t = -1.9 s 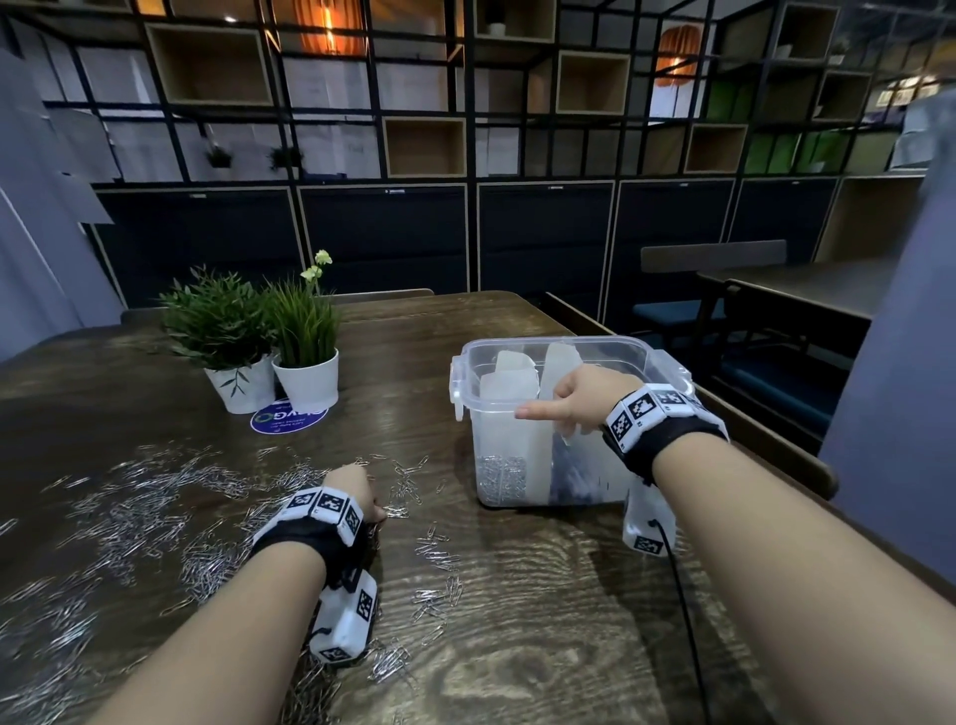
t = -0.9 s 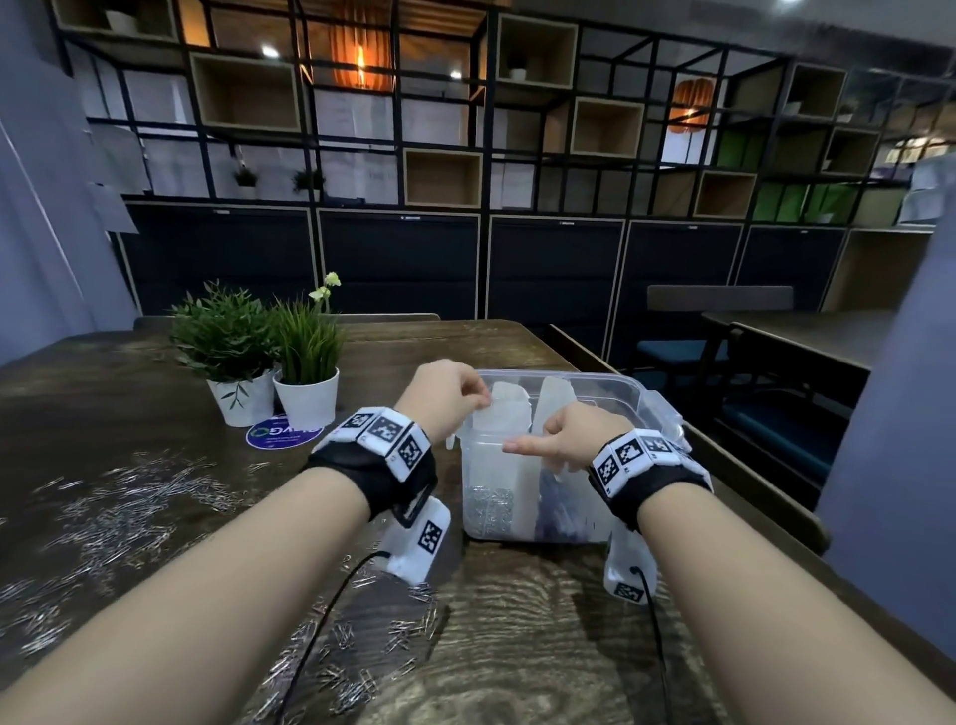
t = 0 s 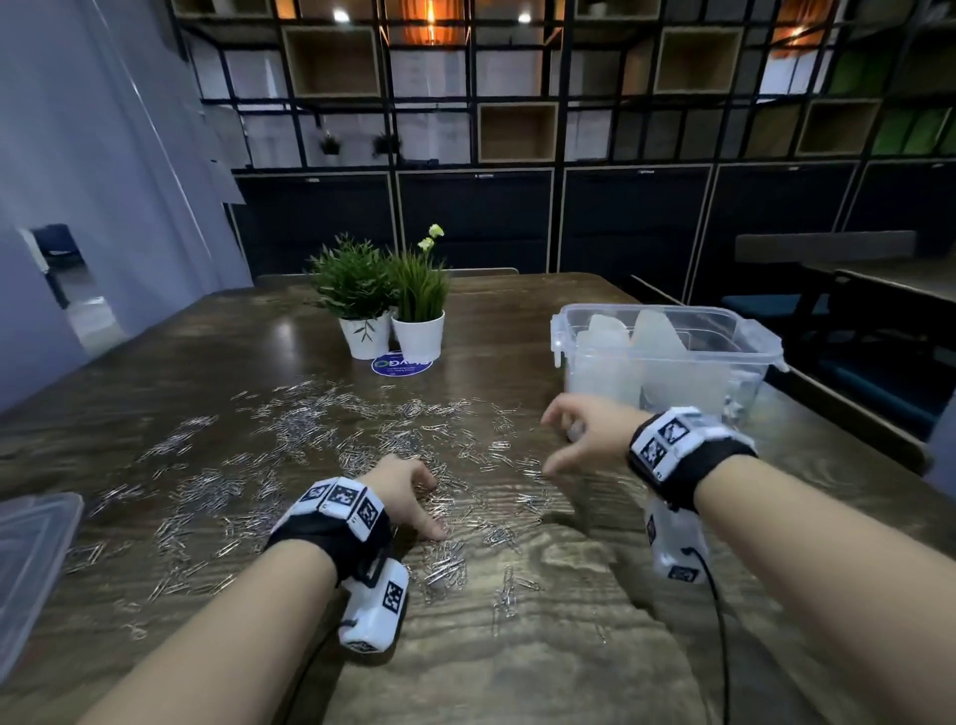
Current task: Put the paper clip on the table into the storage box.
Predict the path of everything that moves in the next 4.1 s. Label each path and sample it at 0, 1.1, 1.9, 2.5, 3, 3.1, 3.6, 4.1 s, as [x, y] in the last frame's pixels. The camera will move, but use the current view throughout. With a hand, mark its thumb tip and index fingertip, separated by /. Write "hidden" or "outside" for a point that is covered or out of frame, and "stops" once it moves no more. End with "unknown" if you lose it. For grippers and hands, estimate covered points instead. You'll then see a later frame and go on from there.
small bunch of silver paper clips: hidden [429, 497] [534, 327] hidden hidden hidden hidden hidden
silver paper clip: hidden hidden [604, 319] [639, 335] hidden hidden hidden hidden
left hand: [441, 538]/[431, 487] [432, 490]/[423, 498] [537, 329]/[529, 344] [598, 326]/[579, 319] [516, 527]/[500, 508] [514, 575]/[494, 547] [506, 610]/[476, 587] [509, 588]/[488, 578]
right hand: [541, 471]/[544, 427] [527, 489]/[528, 494] [608, 315]/[607, 328] [645, 332]/[648, 343] [594, 586]/[595, 554] [593, 621]/[599, 586] [584, 632]/[591, 628] [530, 589]/[528, 570]

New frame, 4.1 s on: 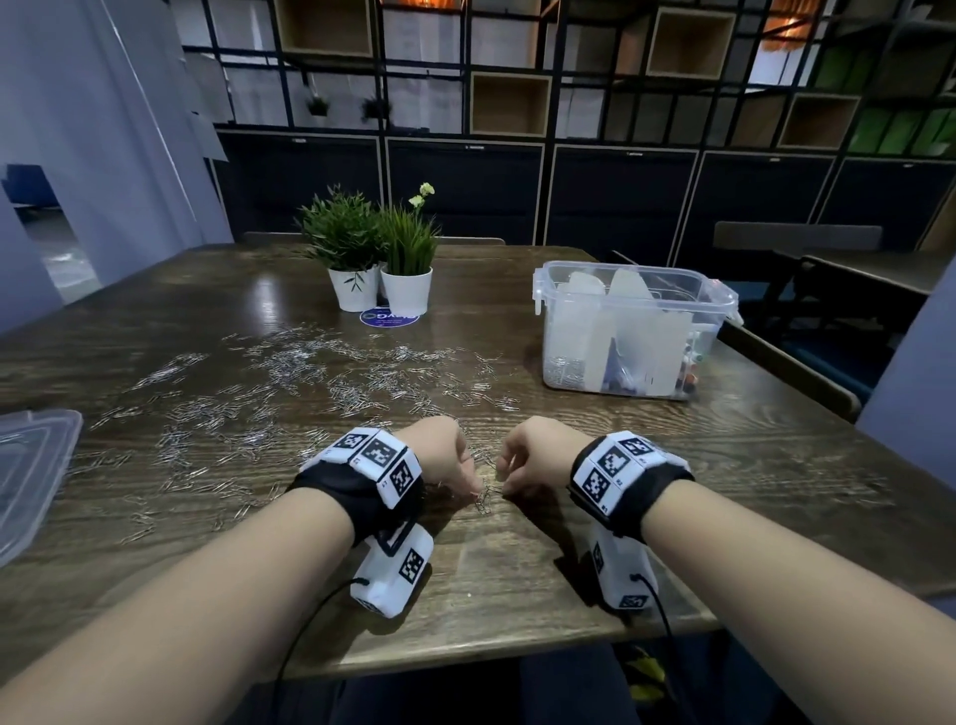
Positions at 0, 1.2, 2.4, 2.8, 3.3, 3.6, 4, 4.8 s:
small bunch of silver paper clips: [481, 498] [484, 457] [460, 472] [469, 466] [467, 458] [484, 363] [508, 286] hidden
left hand: [485, 491]/[467, 485] [482, 451]/[459, 453] [461, 472]/[453, 466] [466, 474]/[457, 460] [463, 453]/[448, 454] [484, 363]/[475, 372] [506, 285]/[500, 293] [547, 274]/[545, 266]
right hand: [503, 494]/[502, 478] [523, 450]/[531, 436] [510, 445]/[516, 441] [516, 446]/[518, 444] [524, 447]/[533, 452] [556, 339]/[563, 344] [574, 278]/[577, 287] [579, 281]/[620, 313]

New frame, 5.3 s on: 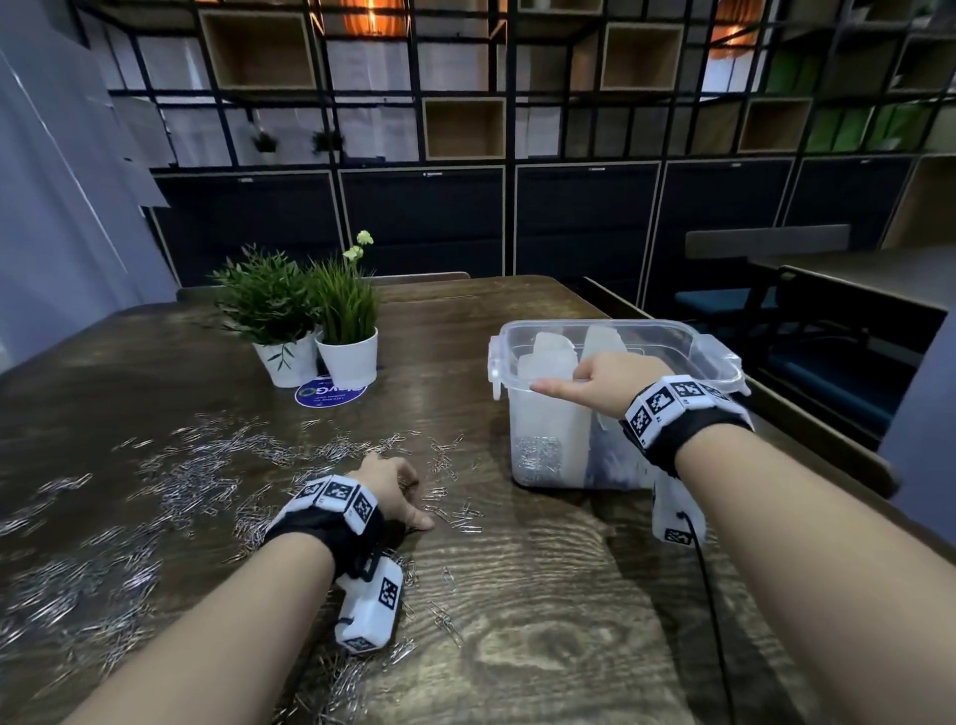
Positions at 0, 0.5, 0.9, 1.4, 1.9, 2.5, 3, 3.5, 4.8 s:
left hand: [434, 528]/[414, 484] [416, 504]/[406, 500] [405, 496]/[402, 495] [404, 484]/[404, 496] [536, 337]/[533, 346] [445, 478]/[421, 438] [449, 492]/[446, 476] [446, 472]/[440, 475] [455, 440]/[439, 427]
right hand: [531, 387]/[598, 403] [530, 387]/[598, 400] [530, 387]/[598, 400] [529, 386]/[598, 397] [534, 392]/[601, 391] [537, 392]/[601, 393] [536, 393]/[601, 393] [560, 392]/[610, 400] [544, 371]/[572, 381]

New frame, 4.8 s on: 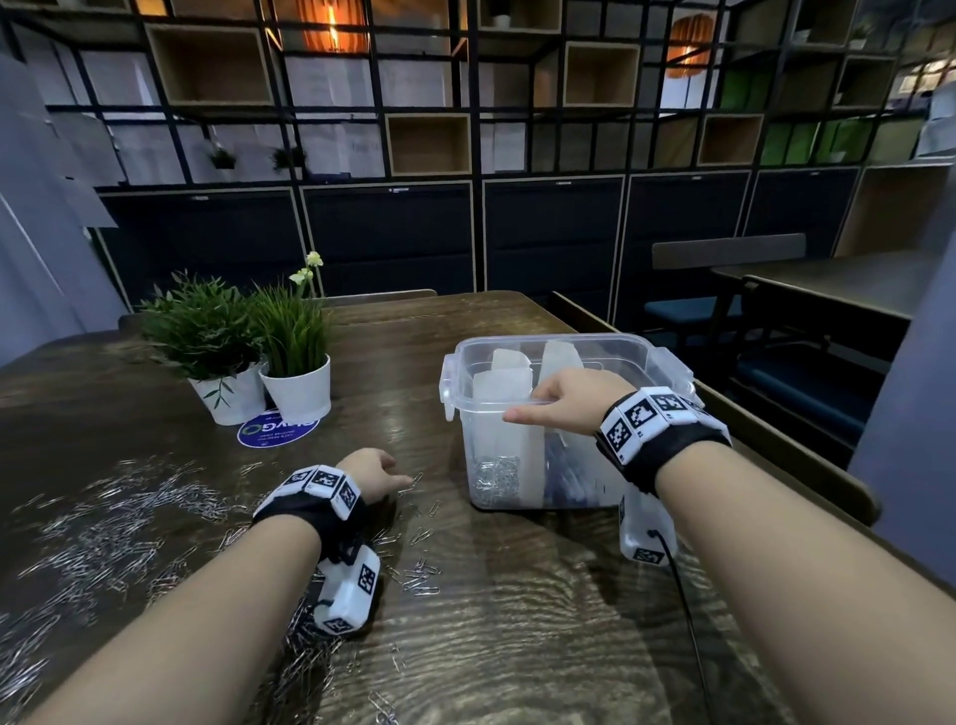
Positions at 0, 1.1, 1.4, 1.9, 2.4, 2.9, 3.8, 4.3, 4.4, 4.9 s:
small bunch of silver paper clips: hidden [455, 520] [433, 508] [430, 538] [438, 533] [442, 531] hidden hidden hidden hidden
left hand: [412, 481]/[395, 466] [442, 516]/[444, 515] [425, 506]/[426, 512] [424, 542]/[425, 514] [437, 547]/[433, 523] [438, 534]/[437, 530] [487, 374]/[500, 380] [444, 513]/[415, 510] [454, 529]/[420, 516] [447, 510]/[433, 510]
right hand: [502, 407]/[535, 413] [501, 404]/[538, 417] [502, 404]/[537, 414] [500, 403]/[532, 411] [500, 404]/[531, 414] [500, 406]/[534, 411] [502, 427]/[569, 434] [504, 412]/[544, 415] [503, 411]/[542, 413] [506, 407]/[544, 407]

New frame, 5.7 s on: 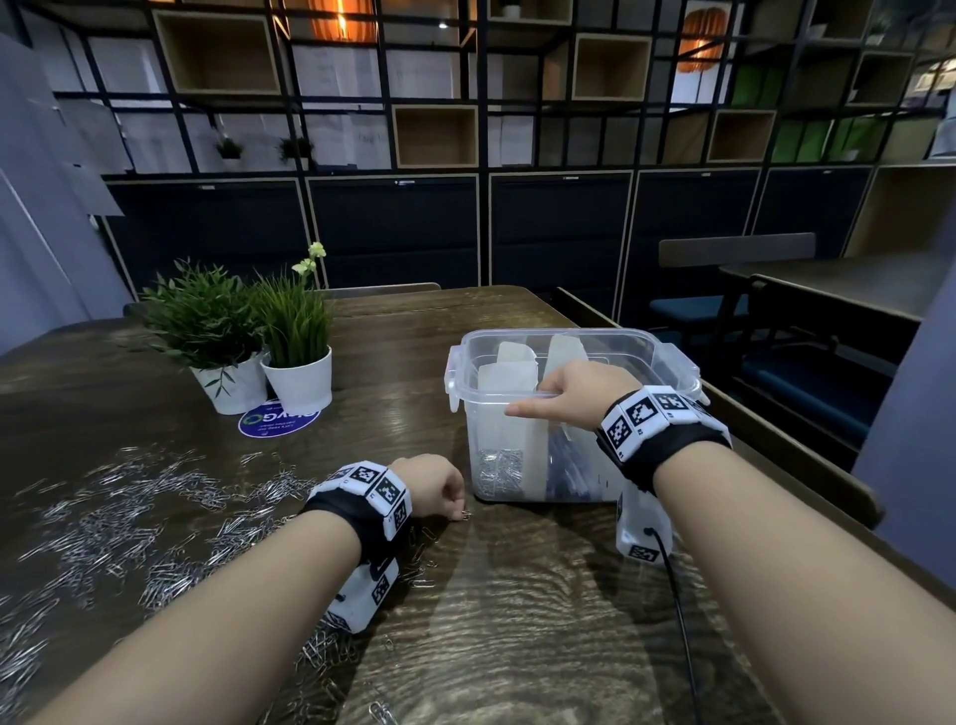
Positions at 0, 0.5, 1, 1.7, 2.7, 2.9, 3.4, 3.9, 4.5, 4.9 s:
small bunch of silver paper clips: [465, 514] [416, 548] [416, 539] [412, 536] [414, 500] [419, 507] [432, 527] [446, 547] hidden hidden
left hand: [464, 513]/[458, 514] [410, 554]/[412, 515] [409, 541]/[401, 532] [406, 540]/[395, 535] [408, 503]/[400, 510] [426, 524]/[415, 516] [422, 515]/[405, 511] [447, 540]/[442, 535] [403, 409]/[398, 422] [472, 400]/[486, 395]
right hand: [506, 404]/[544, 407] [500, 412]/[556, 422] [497, 421]/[558, 434] [498, 420]/[561, 428] [495, 417]/[544, 428] [497, 417]/[543, 430] [496, 417]/[538, 422] [497, 417]/[541, 423] [496, 432]/[552, 449] [494, 451]/[561, 464]

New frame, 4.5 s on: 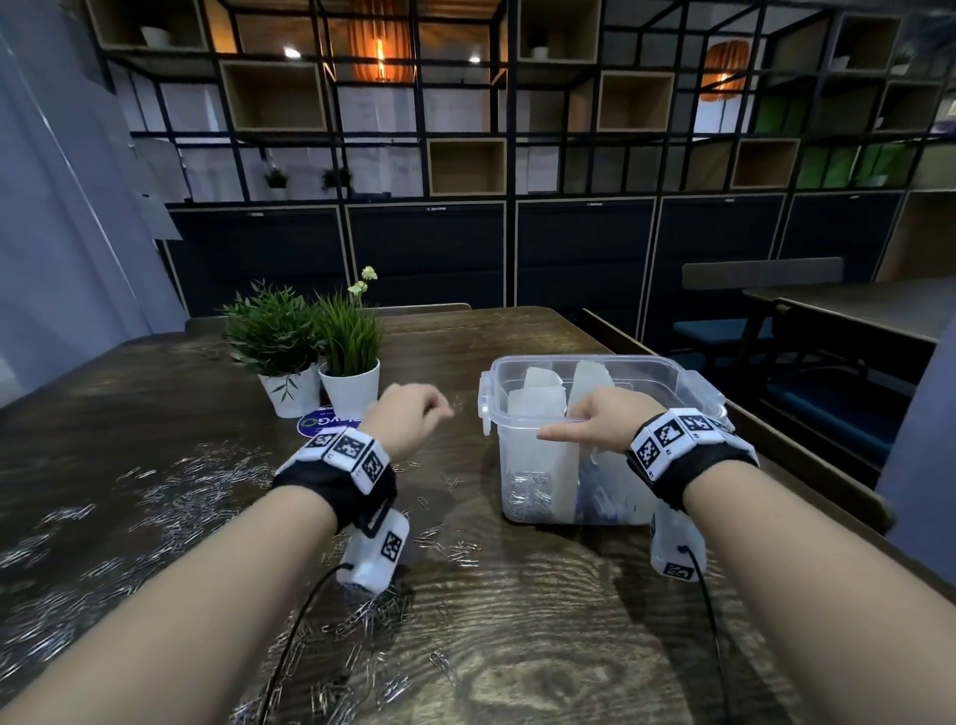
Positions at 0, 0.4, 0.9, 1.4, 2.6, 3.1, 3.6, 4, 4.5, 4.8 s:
left hand: [454, 410]/[451, 420] [515, 402]/[526, 400] [443, 550]/[427, 509] [434, 545]/[429, 538] [466, 388]/[464, 397] [357, 608]/[350, 549] [350, 585]/[335, 575] [345, 577]/[329, 577] [340, 567]/[336, 565] [341, 569]/[336, 570]
right hand: [536, 430]/[583, 447] [535, 445]/[592, 458] [534, 444]/[580, 459] [532, 431]/[567, 445] [533, 432]/[577, 445] [478, 464]/[502, 431] [462, 578]/[470, 549] [481, 567]/[481, 557] [459, 564]/[475, 559] [463, 555]/[474, 559]

